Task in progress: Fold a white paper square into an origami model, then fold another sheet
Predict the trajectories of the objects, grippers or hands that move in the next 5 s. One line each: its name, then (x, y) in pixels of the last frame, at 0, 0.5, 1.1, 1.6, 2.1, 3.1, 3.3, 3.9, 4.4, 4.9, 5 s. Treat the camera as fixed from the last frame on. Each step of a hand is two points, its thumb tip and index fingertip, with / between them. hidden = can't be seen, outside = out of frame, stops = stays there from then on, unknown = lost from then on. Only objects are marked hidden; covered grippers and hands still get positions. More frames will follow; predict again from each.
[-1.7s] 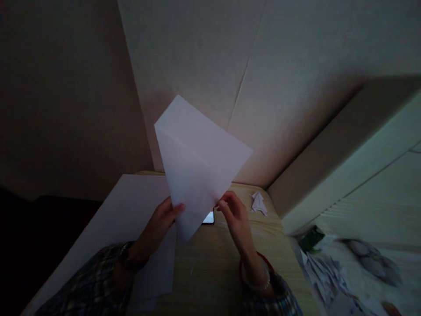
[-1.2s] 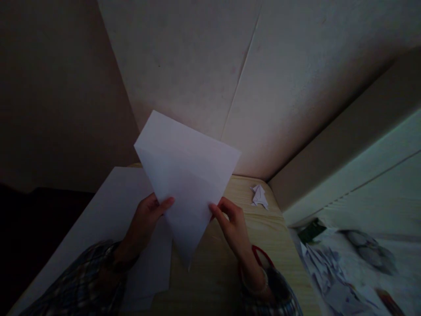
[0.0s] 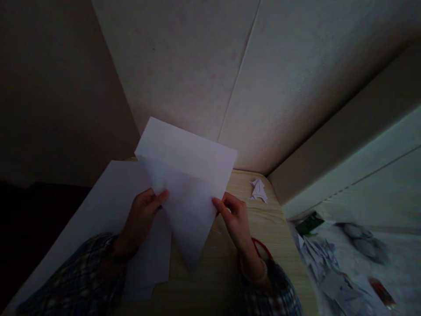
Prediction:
folded white paper sheet: (188, 183) (187, 187) (185, 187) (181, 193) (181, 198) (181, 198) (181, 198) (183, 194) (184, 193) stops
left hand: (173, 191)/(171, 195) (177, 192)/(168, 179) (159, 182)/(152, 172) (148, 178)/(138, 179) (137, 178)/(135, 180) (136, 177)/(135, 180) (136, 177)/(135, 180) (144, 177)/(141, 176) (149, 179)/(146, 174) (161, 186)/(157, 174) (156, 183)/(156, 176)
right hand: (213, 197)/(216, 213) (211, 201)/(214, 219) (208, 205)/(212, 222) (206, 208)/(212, 224) (206, 207)/(212, 225) (207, 207)/(213, 224) stops

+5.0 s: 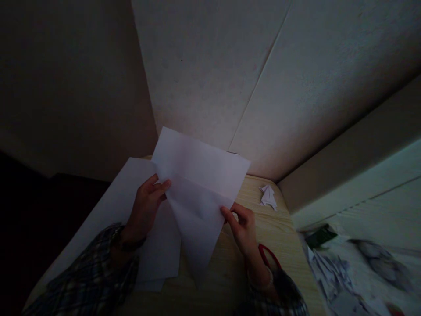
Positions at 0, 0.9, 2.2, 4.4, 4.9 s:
folded white paper sheet: (199, 190) (203, 194) (218, 224) (162, 272) (224, 213)
left hand: (175, 181)/(173, 174) (159, 174)/(158, 168) (201, 220)/(198, 219) (193, 151)/(210, 158) (204, 193)/(209, 185)
right hand: (222, 207)/(224, 223) (227, 205)/(228, 219) (265, 223)/(255, 216) (208, 244)/(193, 228) (247, 199)/(243, 201)

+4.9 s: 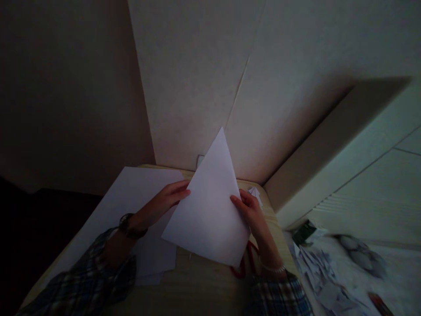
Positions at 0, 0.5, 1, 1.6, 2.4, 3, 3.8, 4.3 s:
folded white paper sheet: (211, 209) (196, 233) (192, 247) (194, 260) (203, 207) (209, 205) (210, 207) (205, 210)
left hand: (194, 191)/(199, 186) (187, 195)/(191, 195) (192, 201)/(197, 205) (199, 209)/(199, 218) (209, 171)/(206, 182) (211, 174)/(209, 187) (214, 173)/(213, 182) (212, 180)/(213, 189)
right hand: (230, 196)/(228, 199) (219, 216)/(216, 223) (209, 217)/(210, 230) (211, 204)/(210, 211) (232, 165)/(235, 177) (233, 166)/(230, 163) (230, 167)/(226, 166) (236, 165)/(235, 171)

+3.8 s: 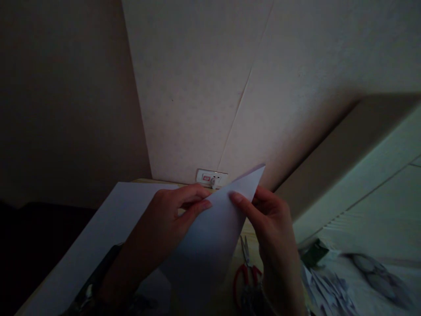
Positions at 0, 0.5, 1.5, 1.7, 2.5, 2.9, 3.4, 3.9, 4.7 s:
folded white paper sheet: (208, 246) (202, 250) (200, 255) (203, 257) (214, 263) (215, 264) (216, 264) (214, 266) (219, 267)
left hand: (212, 201)/(211, 210) (210, 208)/(212, 217) (216, 205)/(219, 212) (221, 206)/(222, 209) (231, 210)/(234, 209) (232, 208)/(233, 221) (230, 211)/(234, 222) (229, 211)/(231, 225) (234, 214)/(238, 219)
right hand: (230, 194)/(226, 191) (238, 193)/(236, 200) (239, 193)/(240, 197) (237, 193)/(239, 199) (240, 193)/(243, 202) (241, 194)/(237, 196) (241, 197)/(238, 198) (245, 198)/(243, 202) (248, 195)/(249, 206)

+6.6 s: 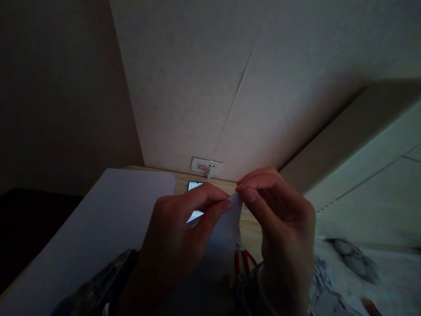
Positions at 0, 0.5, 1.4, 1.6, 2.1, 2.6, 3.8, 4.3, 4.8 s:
folded white paper sheet: (213, 264) (213, 265) (213, 267) (212, 267) (213, 266) (210, 267) (215, 256) (220, 233) (228, 221)
left hand: (229, 199)/(233, 213) (226, 200)/(233, 211) (228, 202)/(233, 215) (230, 201)/(233, 211) (227, 202)/(231, 213) (231, 204)/(235, 213) (228, 204)/(231, 218) (220, 206)/(222, 216) (220, 206)/(219, 219)
right hand: (241, 187)/(239, 195) (235, 188)/(239, 200) (238, 188)/(241, 202) (237, 190)/(236, 197) (237, 190)/(237, 199) (233, 190)/(234, 196) (246, 190)/(255, 204) (259, 187)/(263, 202) (267, 183)/(264, 189)

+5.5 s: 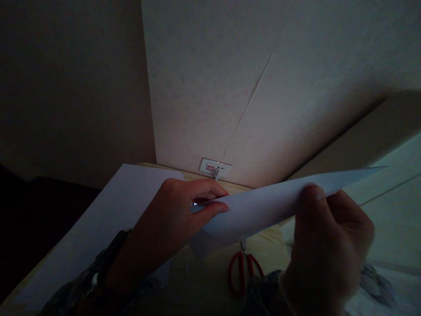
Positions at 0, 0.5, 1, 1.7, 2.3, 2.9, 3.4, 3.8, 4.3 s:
folded white paper sheet: (250, 212) (254, 202) (245, 193) (236, 169) (225, 180) (218, 173) (216, 181) (153, 159) (152, 169)
left hand: (225, 204)/(228, 206) (208, 192)/(214, 190) (200, 181)/(207, 183) (188, 167)/(186, 163) (184, 159)/(180, 156) (177, 155)/(169, 150) (174, 154)/(162, 118) (219, 184)/(226, 194) (216, 181)/(219, 190)
right hand: (305, 186)/(299, 196) (328, 185)/(322, 214) (298, 185)/(288, 195) (251, 185)/(249, 176) (253, 178)/(246, 192) (248, 180)/(241, 199) (244, 181)/(241, 200) (225, 190)/(218, 199) (225, 190)/(216, 192)

